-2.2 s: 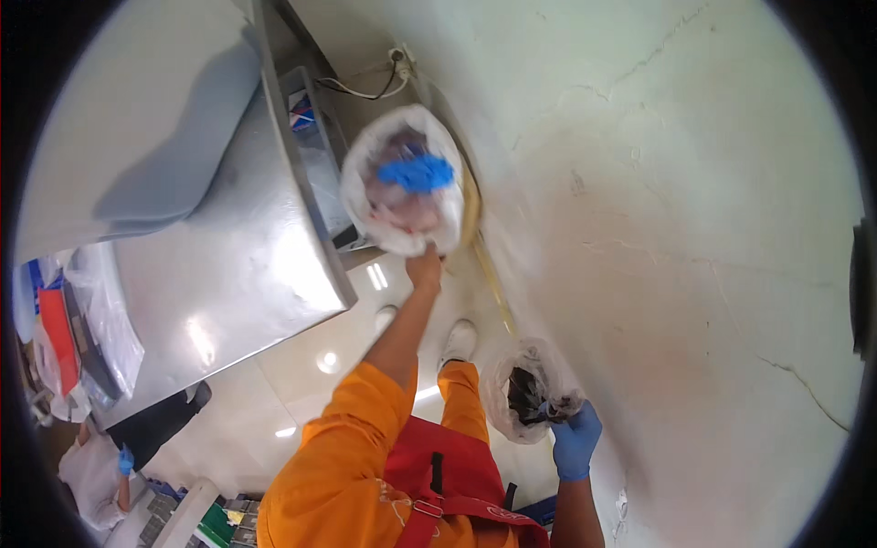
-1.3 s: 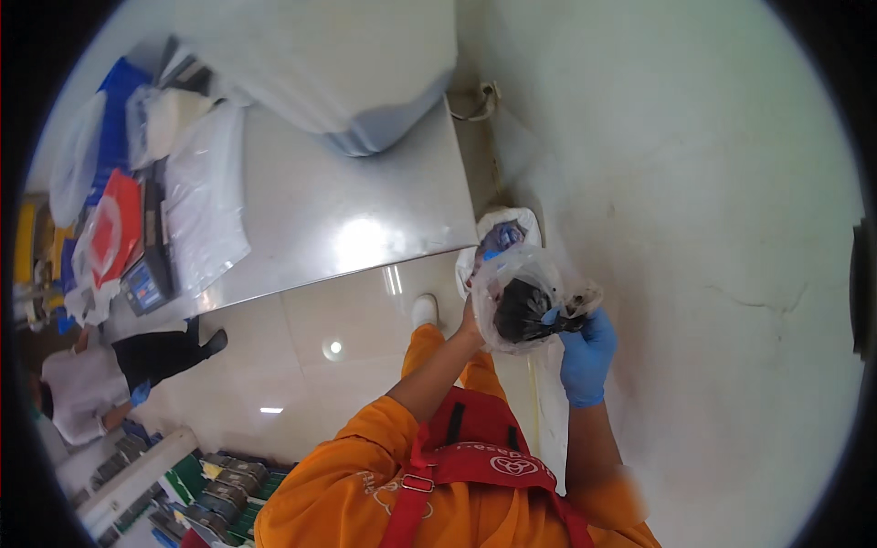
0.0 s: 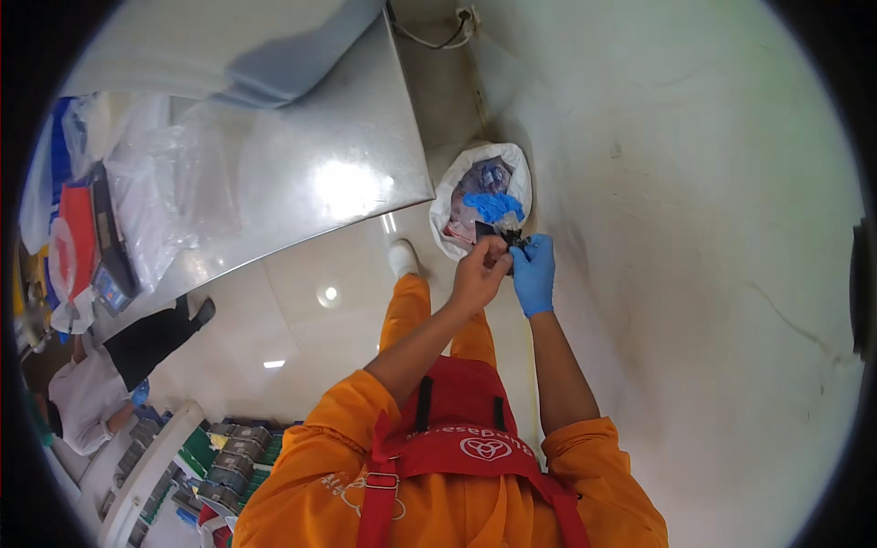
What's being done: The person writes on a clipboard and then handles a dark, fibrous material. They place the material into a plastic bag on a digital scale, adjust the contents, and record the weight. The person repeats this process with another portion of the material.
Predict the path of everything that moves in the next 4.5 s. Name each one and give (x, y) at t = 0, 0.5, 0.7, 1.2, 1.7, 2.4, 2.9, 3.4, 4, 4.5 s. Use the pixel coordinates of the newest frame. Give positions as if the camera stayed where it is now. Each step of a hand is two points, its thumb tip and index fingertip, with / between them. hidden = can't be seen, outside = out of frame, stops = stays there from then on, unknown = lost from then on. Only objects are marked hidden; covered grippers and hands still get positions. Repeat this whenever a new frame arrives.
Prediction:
plastic bag of dark paste: (500, 244) (492, 240) (493, 248) (484, 247) (479, 245) (485, 244) (486, 237) (490, 240) (492, 232) (494, 232)
left hand: (508, 257)/(504, 248) (491, 242)/(490, 245) (486, 255)/(480, 253) (480, 243)/(478, 243) (478, 238)/(476, 228) (481, 227)/(482, 233) (484, 230)/(479, 221) (481, 225)/(479, 222) (487, 229)/(482, 230) (479, 224)/(479, 227)
right hand: (517, 249)/(526, 245) (500, 241)/(508, 246) (497, 247)/(505, 252) (491, 236)/(496, 236) (481, 242)/(485, 238) (485, 238)/(490, 232) (494, 236)/(497, 231) stops

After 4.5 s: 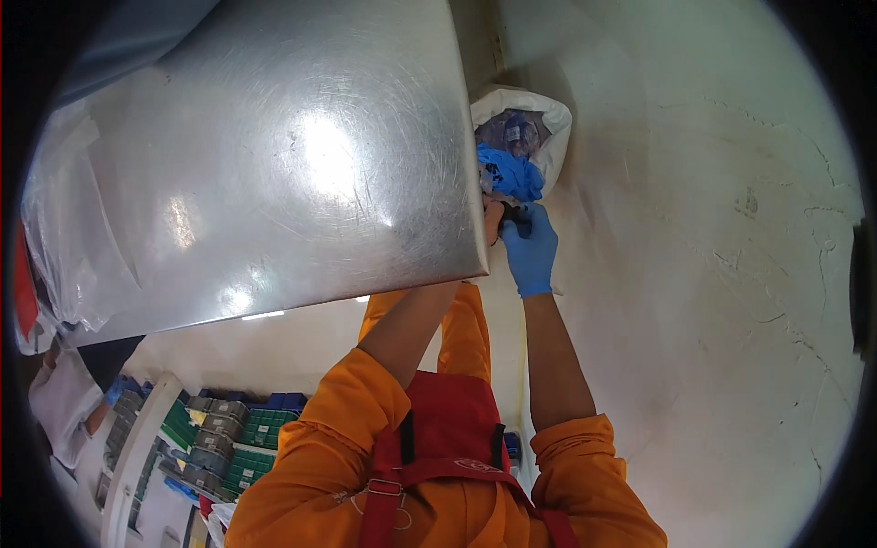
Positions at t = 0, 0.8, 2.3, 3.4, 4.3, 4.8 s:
plastic bag of dark paste: (514, 219) (506, 214) (512, 236) (587, 334) (624, 437) hidden
left hand: (494, 206)/(492, 209) (490, 205)/(473, 192) (494, 269)/(477, 212) (485, 231)/(487, 220) (562, 432)/(633, 407) outside
right hand: (510, 221)/(514, 212) (504, 219)/(510, 209) (562, 301)/(556, 289) (647, 384)/(648, 372) (669, 457)/(668, 446) unknown

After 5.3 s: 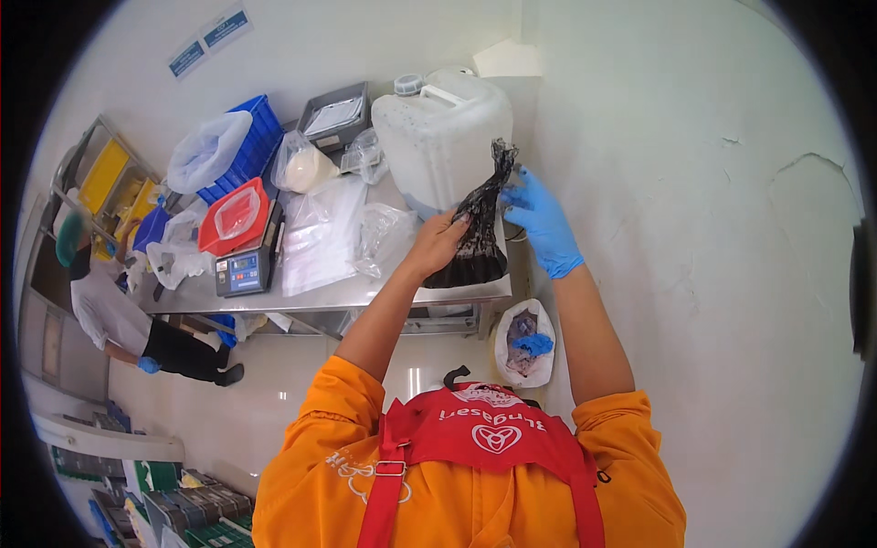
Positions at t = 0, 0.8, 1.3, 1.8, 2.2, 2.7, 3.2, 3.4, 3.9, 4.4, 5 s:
plastic bag of dark paste: (474, 236) (449, 227) (449, 233) (441, 245) (449, 252) (454, 236) (448, 246) (454, 245) (456, 248) (457, 248) (449, 234)
left hand: (467, 218)/(473, 223) (432, 207)/(437, 211) (402, 201)/(403, 197) (438, 211)/(441, 217) (443, 226)/(442, 226) (417, 236)/(425, 232) (433, 222)/(440, 221) (420, 220)/(431, 218) (396, 229)/(409, 223) (390, 226)/(398, 218) (404, 199)/(410, 192)
right hand: (505, 206)/(508, 172) (471, 221)/(471, 210) (478, 223)/(477, 215) (463, 235)/(464, 226) (464, 215)/(467, 217) (486, 205)/(481, 204) (481, 201)/(473, 197) (496, 201)/(484, 195) (510, 211)/(503, 203) (513, 210)/(501, 204) (470, 235)/(482, 193)

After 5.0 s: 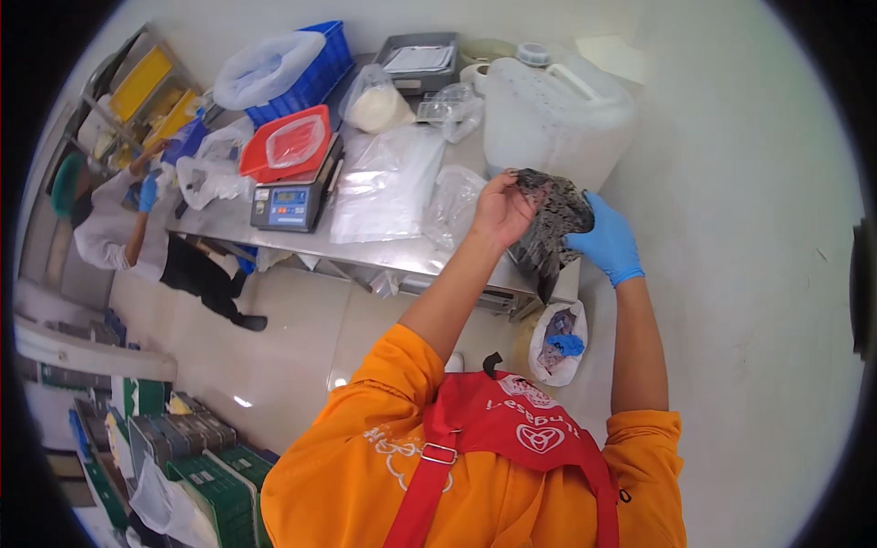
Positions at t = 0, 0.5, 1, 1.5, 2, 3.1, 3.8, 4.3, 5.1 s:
plastic bag of dark paste: (548, 229) (545, 232) (601, 265) (622, 354) (562, 438) (526, 475) (540, 462) (552, 399) (510, 271)
left hand: (511, 177)/(520, 172) (495, 194)/(501, 189) (365, 225)/(398, 206) (342, 250)/(372, 233) (385, 329)/(396, 328) (551, 342)/(542, 337) (547, 336)/(555, 329) (488, 320)/(494, 310) (527, 202)/(530, 197)
right hand: (569, 236)/(588, 195) (581, 229)/(574, 225) (656, 245)/(648, 222) (677, 363)/(677, 341) (605, 460)/(611, 445) (534, 507)/(535, 506) (545, 497)/(555, 489) (588, 413)/(583, 394) (605, 287)/(577, 231)

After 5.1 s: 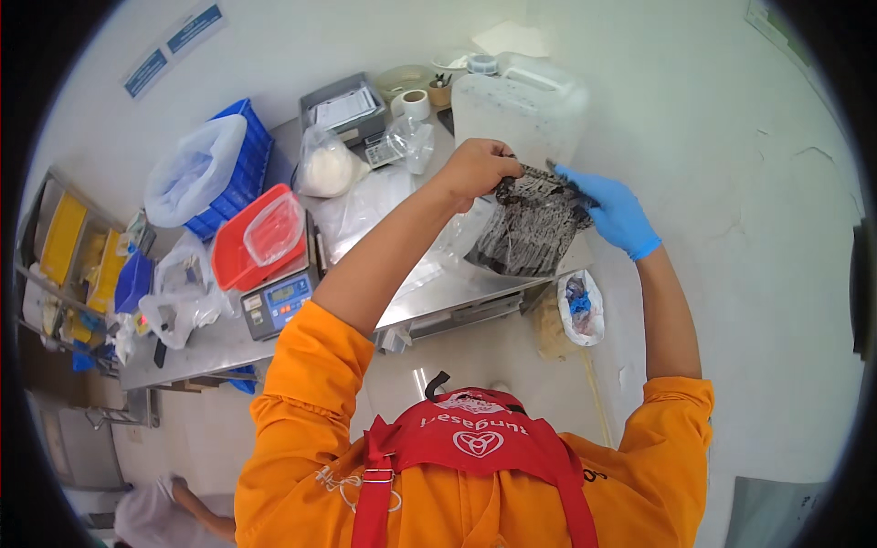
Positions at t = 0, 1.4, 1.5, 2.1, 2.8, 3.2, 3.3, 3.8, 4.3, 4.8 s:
plastic bag of dark paste: (530, 223) (578, 201) (600, 200) (569, 201) (348, 222) (344, 219) (341, 218) (334, 223) (336, 215) (336, 207)
left hand: (521, 175)/(519, 172) (492, 257)/(484, 252) (469, 245)/(459, 242) (491, 239)/(528, 234) (361, 251)/(388, 231) (359, 242)/(395, 222) (357, 241)/(392, 220) (353, 236)/(386, 217) (359, 225)/(394, 206) (367, 215)/(401, 196)
right hand: (591, 202)/(560, 178) (629, 183)/(621, 168) (651, 177)/(640, 161) (634, 155)/(623, 136) (285, 161)/(283, 161) (278, 169)/(278, 170) (276, 171)/(276, 173) (273, 179)/(276, 180) (269, 174)/(273, 174) (264, 173)/(272, 170)

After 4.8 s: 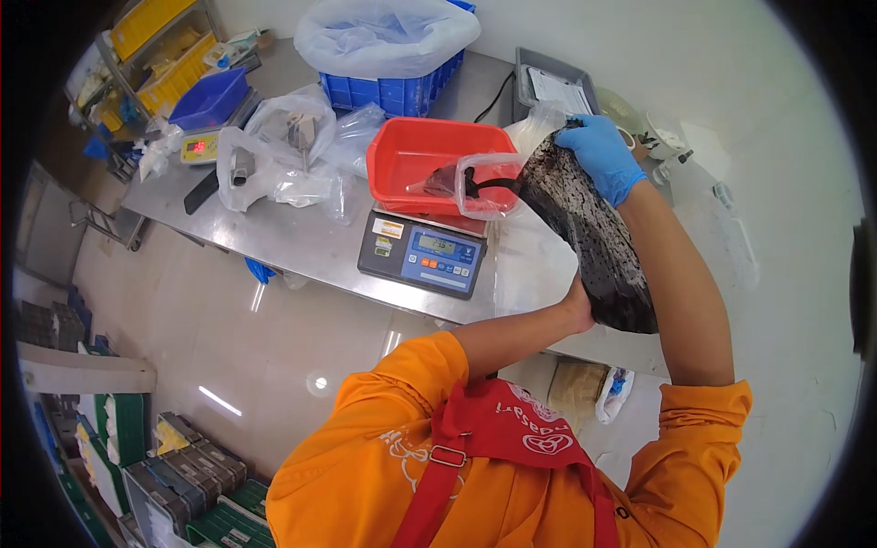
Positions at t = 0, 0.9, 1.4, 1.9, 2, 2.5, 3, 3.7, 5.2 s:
plastic bag of dark paste: (586, 227) (590, 218) (584, 214) (584, 213) (584, 213) (585, 210) (583, 207) (577, 202) (580, 209)
left hand: (594, 250)/(628, 256) (593, 238)/(629, 245) (603, 239)/(631, 244) (603, 236)/(631, 240) (605, 235)/(633, 240) (607, 232)/(634, 235) (604, 229)/(634, 234) (608, 228)/(637, 232) (596, 229)/(638, 238)
right hand: (556, 135)/(553, 134) (567, 123)/(561, 122) (554, 124)/(553, 124) (556, 121)/(554, 121) (553, 122)/(552, 121) (558, 114)/(553, 114) (556, 111)/(551, 112) (542, 114)/(540, 116) (553, 112)/(549, 113)

